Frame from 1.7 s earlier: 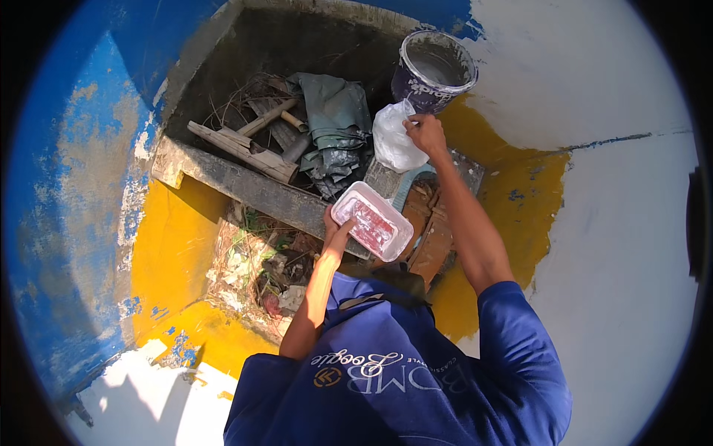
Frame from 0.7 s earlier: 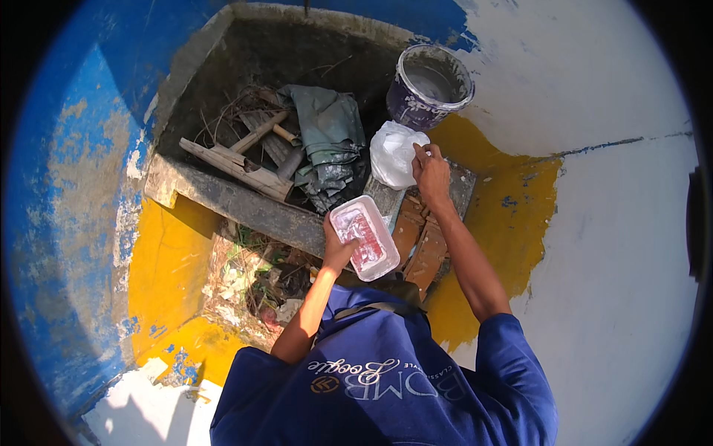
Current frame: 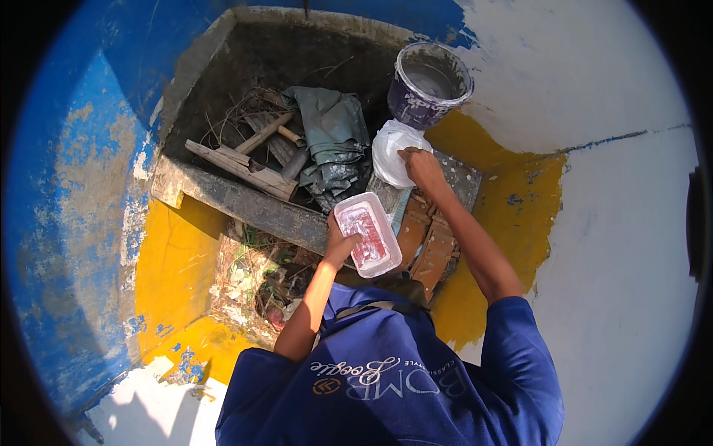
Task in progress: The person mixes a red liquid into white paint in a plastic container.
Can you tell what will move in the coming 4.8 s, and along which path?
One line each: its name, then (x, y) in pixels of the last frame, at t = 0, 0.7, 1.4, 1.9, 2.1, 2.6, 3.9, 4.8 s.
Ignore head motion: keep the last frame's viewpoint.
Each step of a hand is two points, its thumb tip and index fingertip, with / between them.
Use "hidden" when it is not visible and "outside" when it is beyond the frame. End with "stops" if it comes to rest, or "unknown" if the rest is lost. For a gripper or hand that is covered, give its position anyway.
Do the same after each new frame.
powder-coated clear plastic cup: (403, 149) (400, 156) (387, 197) (383, 214) (387, 218) (409, 171) (396, 162) (387, 203)
right hand: (411, 161)/(399, 153) (406, 153)/(404, 152) (398, 198)/(403, 196) (389, 236)/(394, 237) (390, 238)/(394, 239) (414, 174)/(418, 171) (404, 159)/(402, 159) (396, 219)/(398, 217)

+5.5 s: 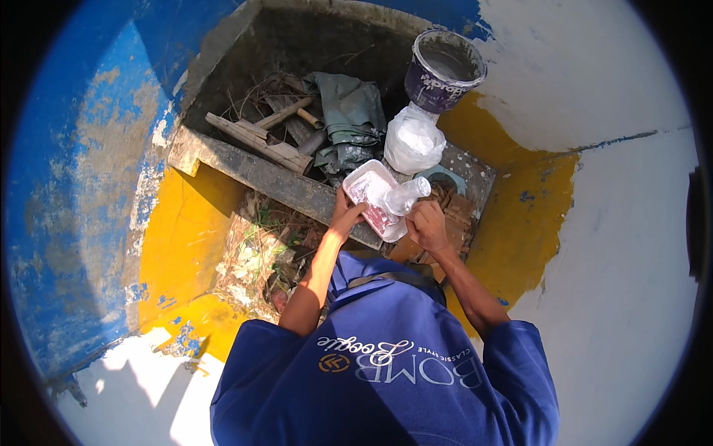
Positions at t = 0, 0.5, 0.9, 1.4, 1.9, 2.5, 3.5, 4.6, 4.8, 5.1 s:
rectangular white plastic container: (377, 201) (379, 196) (378, 201) (366, 219) (385, 204) (397, 216) (362, 193) (417, 129) (420, 133) (424, 135)
flat red plastic scraper: (375, 211) (374, 206) (371, 211) (364, 229) (387, 216) (408, 214) (373, 189) (425, 124) (428, 128) (429, 131)
powder-coated clear plastic cup: (407, 195) (408, 194) (418, 168) (408, 134) hidden hidden hidden hidden hidden hidden
clear plastic cup with bluish rim: hidden hidden hidden hidden hidden hidden (438, 64) (466, 113) (467, 116) (472, 118)
left hand: (366, 203)/(350, 179) (366, 201)/(351, 176) (361, 202)/(351, 181) (349, 227)/(337, 204) (371, 229)/(359, 207) (372, 224)/(384, 211) (343, 202)/(352, 194) (395, 128)/(397, 118) (399, 133)/(401, 121) (402, 137)/(405, 124)
right hand: (407, 219)/(412, 218) (413, 217)/(416, 214) (426, 181)/(432, 178) (419, 130)/(423, 131) (437, 208)/(431, 183) (421, 157)/(415, 160) (443, 76)/(450, 70) (478, 137)/(486, 118) (481, 142)/(486, 124) (485, 144)/(489, 126)

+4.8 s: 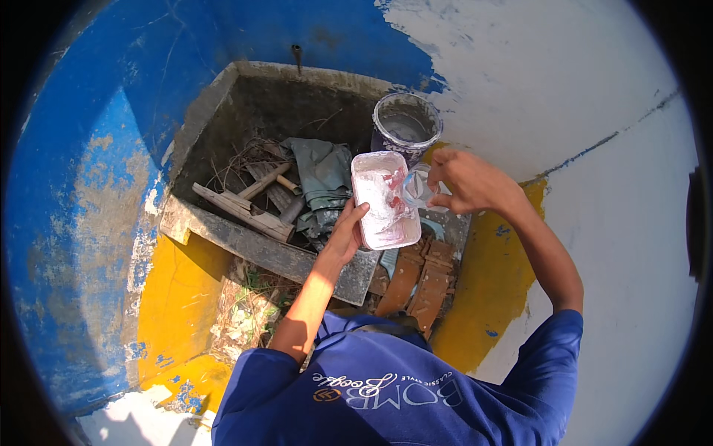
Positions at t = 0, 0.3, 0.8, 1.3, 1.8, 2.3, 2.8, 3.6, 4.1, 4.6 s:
rectangular white plastic container: (385, 201) (389, 202) (388, 204) (386, 206) (386, 211) (384, 210) (363, 223) (389, 247) (403, 249) (408, 264)
flat red plastic scraper: (392, 195) (393, 198) (392, 200) (391, 203) (389, 207) (388, 206) (370, 215) (392, 235) (404, 248) (422, 259)
clear plastic cup with bluish rim: (419, 187) (423, 189) (423, 194) (426, 185) (414, 203) (414, 198) (418, 109) (406, 134) (406, 134) hidden
right hand: (436, 206)/(439, 188) (439, 207)/(441, 190) (441, 210)/(444, 195) (442, 207)/(447, 188) (430, 217)/(431, 203) (432, 212)/(434, 198) (421, 121)/(431, 116) (409, 234)/(410, 217) (412, 265)/(417, 240) (424, 268)/(428, 266)

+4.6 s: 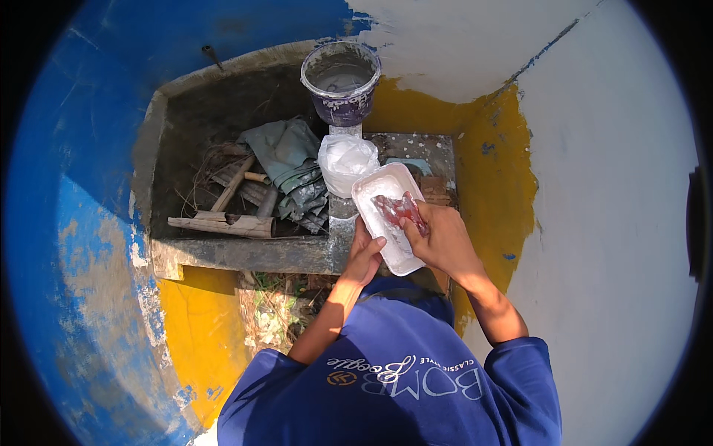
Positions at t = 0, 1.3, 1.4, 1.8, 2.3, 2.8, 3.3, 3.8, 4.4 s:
rectangular white plastic container: (392, 219) (419, 220) (420, 218) (426, 224) (440, 220) (469, 242) (500, 284) (521, 309) (528, 310)
flat red plastic scraper: (401, 212) (427, 211) (426, 221) (444, 199) (448, 215) (480, 220) (517, 277) (537, 311) (545, 322)
left hand: (385, 240)/(370, 204) (414, 239)/(402, 206) (413, 241)/(405, 208) (417, 246)/(410, 209) (432, 240)/(425, 206) (458, 256)/(458, 222) (492, 295)/(490, 261) (514, 320)/(513, 290) (523, 317)/(525, 295)
right hand: (406, 221)/(411, 217) (429, 224)/(436, 228) (429, 230)/(436, 233) (447, 210)/(450, 214) (453, 223)/(453, 227) (483, 232)/(484, 235) (517, 284)/(517, 286) (535, 318)/(534, 320) (543, 329)/(539, 333)

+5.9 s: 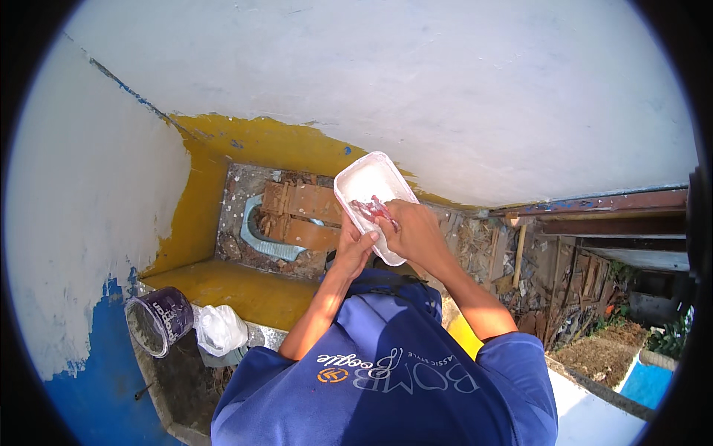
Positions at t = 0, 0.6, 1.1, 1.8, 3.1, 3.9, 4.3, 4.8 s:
flat red plastic scraper: (375, 212) (370, 203) (367, 204) (378, 206) (375, 186) (367, 188) (377, 189) (355, 204)
left hand: (378, 233)/(359, 196) (367, 228)/(353, 192) (372, 229)/(357, 194) (376, 226)/(353, 194) (378, 234)/(359, 199) (373, 239)/(354, 203) (366, 239)/(350, 205) (366, 242)/(349, 206)
right hand: (384, 218)/(390, 218) (379, 211)/(385, 211) (374, 215)/(380, 214) (384, 214)/(390, 214) (380, 198)/(388, 199) (374, 202)/(383, 204) (378, 201)/(388, 203) (368, 209)/(376, 209)

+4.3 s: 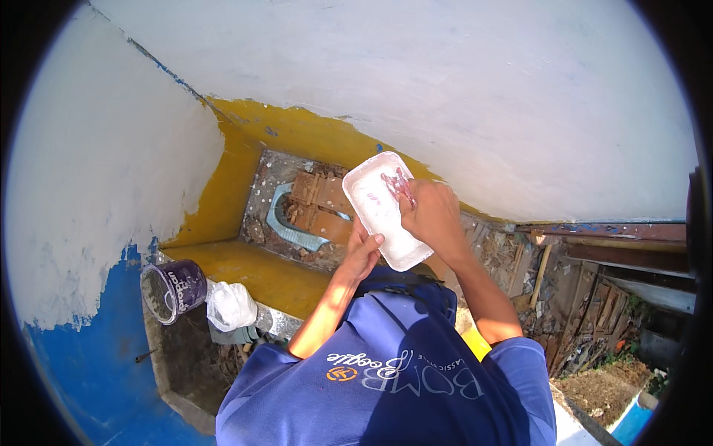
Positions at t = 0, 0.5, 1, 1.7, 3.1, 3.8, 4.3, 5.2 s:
flat red plastic scraper: (399, 186) (375, 199) (388, 198) (392, 194) (380, 196) (380, 203) (383, 186) (378, 191)
right hand: (399, 198)/(408, 202) (388, 205)/(396, 207) (393, 207)/(403, 206) (401, 200)/(407, 202) (391, 202)/(399, 204) (390, 209)/(395, 208) (390, 195)/(398, 196) (386, 198)/(394, 199)

